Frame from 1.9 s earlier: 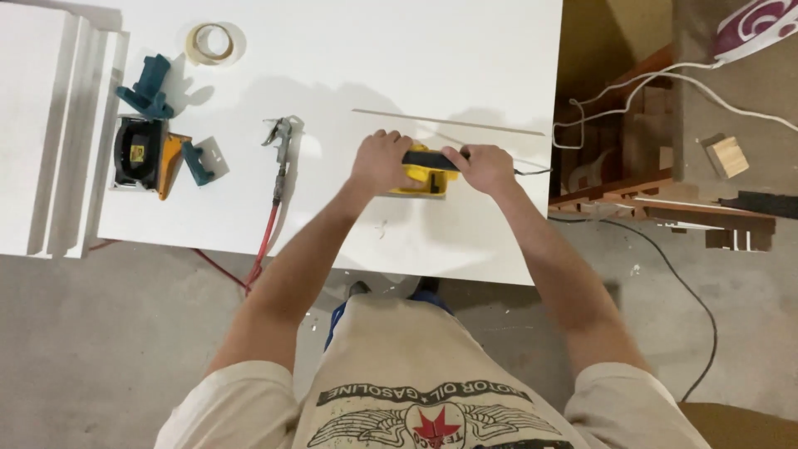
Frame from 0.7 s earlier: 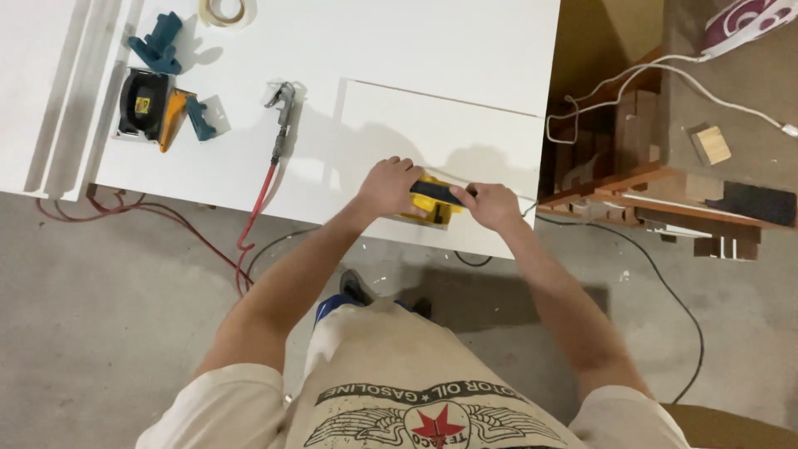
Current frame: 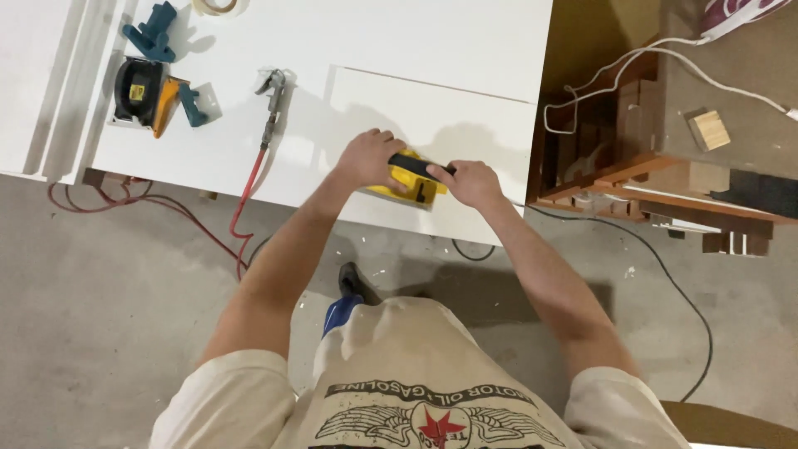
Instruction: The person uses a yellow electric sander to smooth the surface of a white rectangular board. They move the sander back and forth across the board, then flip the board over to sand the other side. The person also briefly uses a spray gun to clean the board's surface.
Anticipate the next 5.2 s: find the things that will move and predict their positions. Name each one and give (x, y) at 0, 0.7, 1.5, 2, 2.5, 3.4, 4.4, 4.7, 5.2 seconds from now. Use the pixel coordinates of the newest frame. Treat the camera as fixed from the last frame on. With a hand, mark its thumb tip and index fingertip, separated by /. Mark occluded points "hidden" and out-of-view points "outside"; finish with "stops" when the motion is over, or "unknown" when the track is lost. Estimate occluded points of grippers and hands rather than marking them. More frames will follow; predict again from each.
yellow electric sander: (407, 177) (410, 185) (406, 207) (358, 201) (407, 210) (357, 205) (354, 146) (353, 178) (354, 77)
left hand: (405, 197)/(402, 149) (410, 207)/(402, 160) (406, 223)/(398, 182) (360, 216)/(349, 173) (409, 228)/(402, 182) (357, 220)/(349, 177) (360, 169)/(344, 124) (354, 200)/(348, 159) (362, 94)/(353, 51)
right hand: (428, 168)/(448, 183) (427, 174)/(451, 190) (424, 200)/(446, 207) (372, 194)/(396, 201) (427, 202)/(450, 213) (371, 194)/(395, 200) (370, 132)/(395, 141) (370, 176)/(396, 182) (373, 62)/(403, 81)

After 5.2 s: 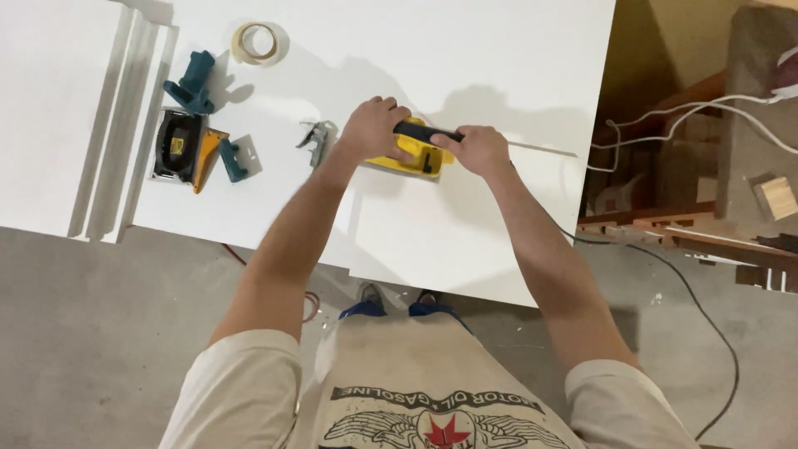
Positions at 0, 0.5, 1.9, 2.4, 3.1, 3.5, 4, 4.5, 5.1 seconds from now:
yellow electric sander: (407, 147) (462, 151) (437, 198) (450, 243) (459, 214) (457, 187) (458, 238) (459, 232) (464, 197)
left hand: (414, 165)/(405, 117) (466, 168)/(461, 123) (448, 149)/(435, 163) (455, 219)/(443, 228) (470, 175)/(460, 185) (468, 137)/(460, 153) (458, 213)/(449, 219) (453, 202)/(446, 211) (460, 164)/(454, 170)
right hand: (431, 139)/(457, 151) (490, 144)/(509, 156) (462, 204)/(486, 222) (480, 260)/(500, 263) (488, 229)/(507, 239) (489, 197)/(510, 215) (492, 252)/(507, 250) (488, 249)/(501, 248) (495, 207)/(512, 206)

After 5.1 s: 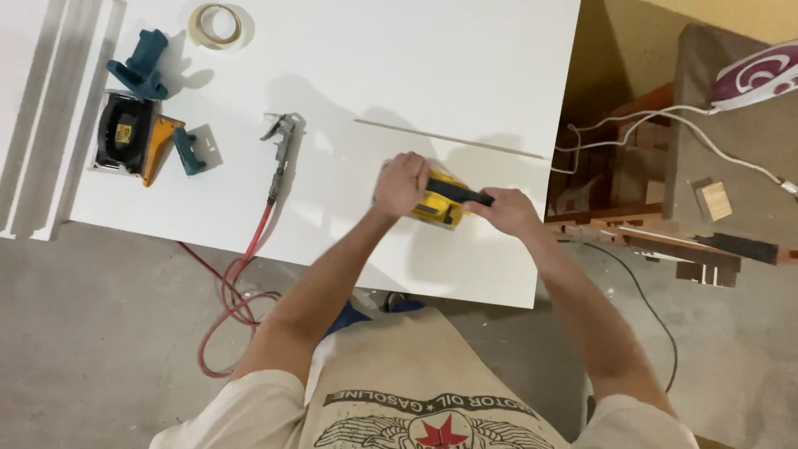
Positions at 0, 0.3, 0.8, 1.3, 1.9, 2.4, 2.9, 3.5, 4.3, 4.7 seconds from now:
yellow electric sander: (431, 197) (398, 141) (493, 169) (445, 170) (464, 162) (477, 166) (475, 174) (448, 180) (530, 189) (461, 205)
left hand: (428, 165)/(421, 170) (382, 96)/(376, 112) (494, 132)/(481, 142) (426, 141)/(417, 151) (452, 128)/(443, 141) (461, 131)/(452, 144) (456, 139)/(448, 151) (426, 146)/(419, 157) (520, 156)/(508, 166) (435, 174)/(433, 183)
right hand: (461, 208)/(477, 207) (423, 139)/(441, 140) (524, 170)/(538, 168) (469, 174)/(487, 172) (501, 140)/(508, 163) (517, 144)/(517, 166) (519, 152)/(517, 172) (491, 160)/(488, 184) (577, 171)/(571, 192) (509, 190)/(500, 210)

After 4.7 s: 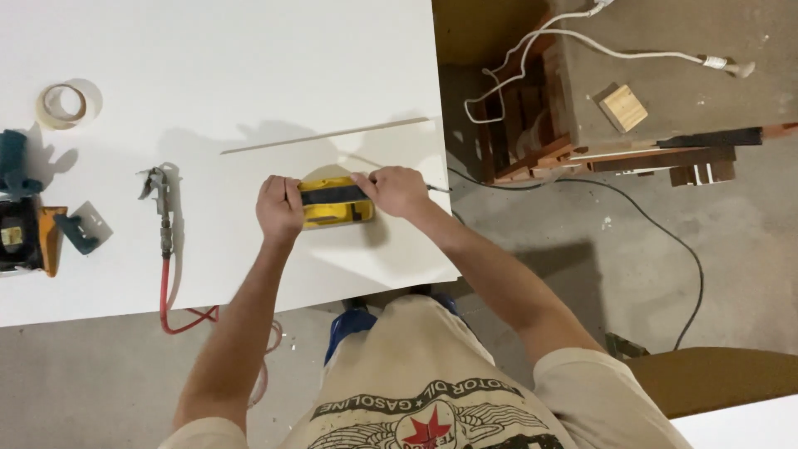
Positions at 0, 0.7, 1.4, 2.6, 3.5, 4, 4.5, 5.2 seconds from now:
yellow electric sander: (329, 202) (347, 221) (375, 248) (414, 175) (419, 169) (418, 193) (419, 152) (403, 137)
left hand: (294, 179)/(300, 188) (313, 200)/(316, 208) (344, 238)/(344, 242) (384, 152)/(381, 164) (387, 145)/(385, 159) (385, 176)/(382, 188) (388, 124)/(384, 140) (371, 105)/(368, 119)
right hand: (359, 174)/(376, 193) (378, 193)/(396, 211) (409, 228)/(425, 240) (448, 143)/(463, 159) (452, 132)/(471, 155) (450, 161)/(473, 178) (452, 112)/(469, 138) (436, 95)/(459, 122)

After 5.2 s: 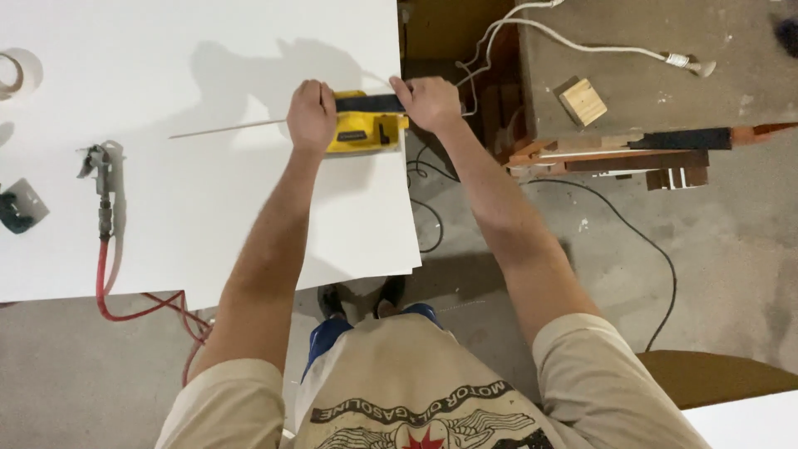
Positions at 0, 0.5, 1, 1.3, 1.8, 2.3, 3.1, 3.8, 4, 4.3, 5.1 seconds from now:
yellow electric sander: (358, 122) (384, 209) (358, 273) (339, 274) (380, 269) (396, 255) (223, 299) (382, 237) (383, 186) (362, 124) (178, 163)
left hand: (323, 85)/(322, 101) (356, 184)/(353, 195) (329, 255)/(327, 260) (305, 252)/(306, 262) (351, 246)/(349, 256) (372, 237)/(368, 244) (181, 275)/(190, 283) (355, 213)/(352, 223) (354, 156)/(352, 168) (328, 86)/(329, 102) (125, 119)/(136, 137)
right hand: (391, 78)/(417, 109) (420, 177)/(437, 193) (393, 247)/(424, 265) (373, 245)/(394, 256) (413, 242)/(434, 253) (434, 230)/(448, 234) (234, 287)/(272, 284) (410, 228)/(436, 223) (409, 171)/(430, 161) (383, 102)/(413, 87) (188, 141)/(237, 143)

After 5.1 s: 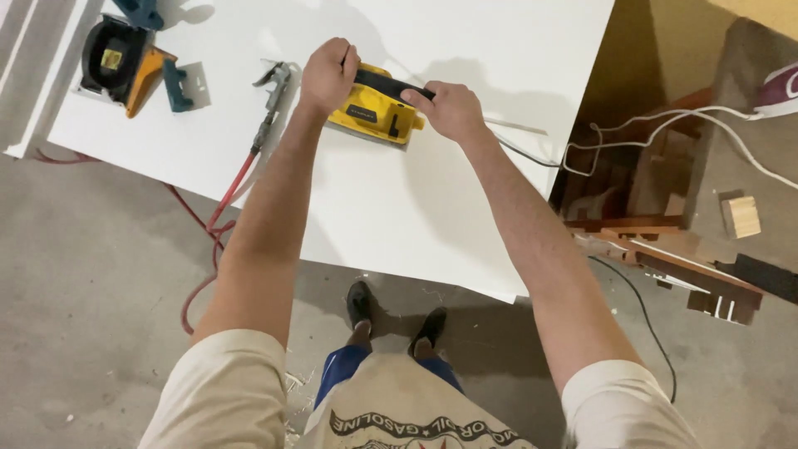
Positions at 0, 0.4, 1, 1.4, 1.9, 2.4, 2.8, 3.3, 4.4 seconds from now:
yellow electric sander: (372, 106) (350, 181) (422, 162) (414, 214) (401, 204) (443, 192) (447, 208) (453, 226) (466, 180)
left hand: (352, 46)/(347, 67) (323, 144)/(317, 157) (414, 114)/(404, 126) (404, 176)/(396, 183) (392, 159)/(385, 167) (448, 141)/(437, 149) (444, 160)/(437, 164) (447, 184)/(439, 188) (469, 125)/(458, 142)
right hand: (403, 91)/(429, 111) (377, 177)/(402, 182) (453, 162)/(469, 172) (437, 232)/(462, 238) (421, 220)/(445, 222) (468, 208)/(490, 222) (473, 228)/(493, 238) (480, 245)/(500, 244) (492, 191)/(515, 206)

